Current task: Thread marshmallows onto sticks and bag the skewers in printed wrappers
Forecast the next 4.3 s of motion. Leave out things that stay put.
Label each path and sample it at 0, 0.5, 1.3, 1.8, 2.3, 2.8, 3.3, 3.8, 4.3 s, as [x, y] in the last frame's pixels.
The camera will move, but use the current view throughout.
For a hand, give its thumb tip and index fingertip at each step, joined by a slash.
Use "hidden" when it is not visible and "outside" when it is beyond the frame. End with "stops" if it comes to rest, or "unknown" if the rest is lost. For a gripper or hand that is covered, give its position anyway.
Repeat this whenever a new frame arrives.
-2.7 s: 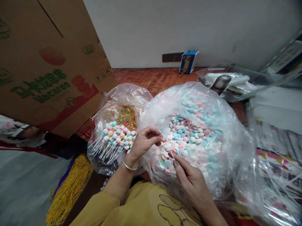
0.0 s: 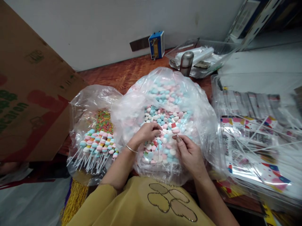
marshmallow skewer on white stick: [176, 131] [175, 131] [175, 131] [170, 132] [164, 134] stops
left hand: [162, 132]/[162, 133] [152, 126]/[153, 125] [154, 126]/[154, 127] [159, 123]/[156, 118] [160, 125]/[159, 120] [159, 124]/[157, 120] [159, 124]/[158, 120] [160, 125]/[159, 122] [163, 126]/[162, 123]
right hand: [177, 139]/[172, 139] [177, 139]/[171, 139] [176, 139]/[171, 139] [173, 141]/[168, 138] [168, 142]/[162, 140] [167, 142]/[161, 141] [166, 142]/[162, 142] [167, 141]/[161, 143] [165, 140]/[160, 142]

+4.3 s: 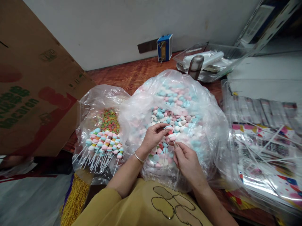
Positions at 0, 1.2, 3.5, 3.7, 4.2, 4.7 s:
marshmallow skewer on white stick: [172, 137] [165, 137] [171, 136] [171, 134] [169, 143] [166, 146]
orange gummy candy: hidden hidden [105, 120] [101, 123] [159, 140] [154, 136]
left hand: [171, 129]/[169, 126] [157, 118]/[163, 126] [110, 122]/[106, 121] [108, 127]/[103, 123] [159, 144]/[159, 139] [153, 136]/[154, 133]
right hand: [173, 143]/[167, 146] [169, 150]/[168, 153] [174, 147]/[171, 150] [174, 145]/[171, 148] [175, 147]/[172, 150] [172, 156]/[168, 159]

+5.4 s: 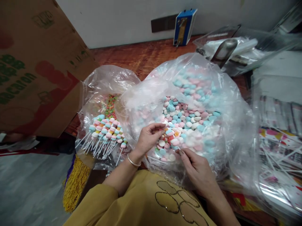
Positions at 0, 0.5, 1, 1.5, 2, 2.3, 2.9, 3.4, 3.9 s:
marshmallow skewer on white stick: [175, 142] [176, 139] [175, 141] [173, 143] [171, 144] [172, 144] [168, 141] [172, 138] [202, 135]
left hand: [168, 131]/[165, 125] [164, 129]/[163, 123] [164, 128]/[164, 120] [165, 130]/[165, 117] [165, 128]/[160, 115] [165, 129]/[163, 118] [167, 120]/[167, 127] [170, 119]/[173, 127] [173, 111]/[177, 110]
right hand: [179, 152]/[177, 159] [182, 151]/[175, 148] [183, 152]/[176, 151] [182, 154]/[177, 159] [177, 155]/[174, 161] [177, 155]/[175, 162] [173, 152]/[170, 155] [175, 146]/[170, 151] [205, 145]/[198, 149]

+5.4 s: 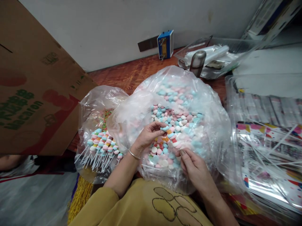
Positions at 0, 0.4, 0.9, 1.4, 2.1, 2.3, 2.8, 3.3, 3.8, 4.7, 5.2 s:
marshmallow skewer on white stick: [174, 141] [172, 144] [173, 141] [171, 143] [166, 141] [167, 141] [167, 142] [166, 145] [167, 148] [135, 160] [135, 158]
light blue marshmallow: [165, 129] [164, 133] [166, 130] [167, 131] [162, 129] [163, 129] [161, 132] [162, 137] [163, 139] [130, 148] [130, 147]
left hand: [165, 132]/[164, 127] [163, 132]/[166, 131] [166, 130]/[170, 127] [166, 130]/[170, 126] [156, 120]/[162, 116] [160, 121]/[166, 124] [160, 128]/[165, 133] [160, 138]/[166, 138] [158, 141]/[165, 142] [123, 152]/[133, 150] [119, 152]/[131, 147]
right hand: [181, 151]/[176, 157] [181, 155]/[180, 162] [180, 154]/[179, 162] [177, 155]/[174, 160] [171, 154]/[168, 155] [171, 154]/[167, 152] [169, 156]/[167, 152] [170, 161]/[170, 165] [169, 163]/[169, 165] [144, 178]/[144, 176] [143, 175]/[141, 167]

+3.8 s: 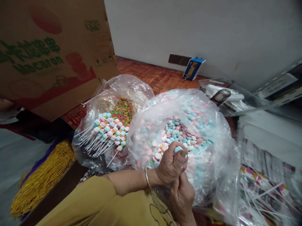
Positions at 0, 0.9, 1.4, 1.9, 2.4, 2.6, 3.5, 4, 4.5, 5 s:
marshmallow skewer on white stick: [180, 160] [147, 159] [145, 157] hidden hidden hidden hidden hidden hidden hidden
white lollipop stick: hidden hidden hidden hidden hidden hidden hidden [170, 171] [166, 167] [164, 165]
large clear bag of pastel marshmallows: [183, 144] [183, 144] [183, 144] [183, 144] [183, 144] [179, 134] [184, 135] [181, 136] [184, 138] [185, 139]
light blue marshmallow: [178, 150] [146, 145] [144, 145] hidden hidden hidden hidden hidden hidden hidden
left hand: [184, 151]/[184, 154] [146, 147]/[150, 149] [140, 146]/[148, 146] unknown
right hand: [175, 174]/[170, 176] [149, 180]/[145, 178] [145, 176]/[142, 167] [164, 174]/[162, 168] [172, 170]/[169, 163] [167, 172]/[167, 174] [161, 182]/[162, 183] [171, 173]/[168, 170] [170, 171]/[165, 164] [168, 172]/[164, 164]

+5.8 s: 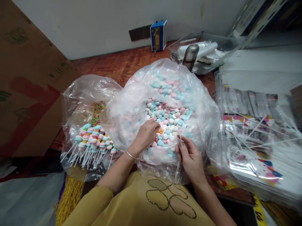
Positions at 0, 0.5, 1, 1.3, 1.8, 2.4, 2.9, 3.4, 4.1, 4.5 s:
white lollipop stick: [181, 141] [179, 140] [177, 141] [178, 141] [180, 140] [178, 143] [170, 134] [170, 137] [172, 136] [173, 139]
white and blue marshmallow: hidden hidden hidden hidden hidden [167, 122] [165, 123] [166, 125] [170, 130] [171, 132]
left hand: [158, 127]/[160, 129] [165, 134]/[167, 133] [161, 133]/[165, 129] [160, 126]/[165, 122] [168, 128]/[172, 127] [170, 125]/[169, 119] [167, 125]/[164, 121] [169, 127]/[166, 123] [164, 131]/[165, 124] [156, 137]/[158, 135]
right hand: [180, 142]/[177, 137] [179, 143]/[175, 136] [178, 146]/[175, 135] [178, 145]/[176, 135] [179, 144]/[177, 136] [179, 147]/[176, 136] [173, 145]/[168, 133] [172, 143]/[168, 133] [171, 135]/[172, 137] [173, 138]/[173, 140]

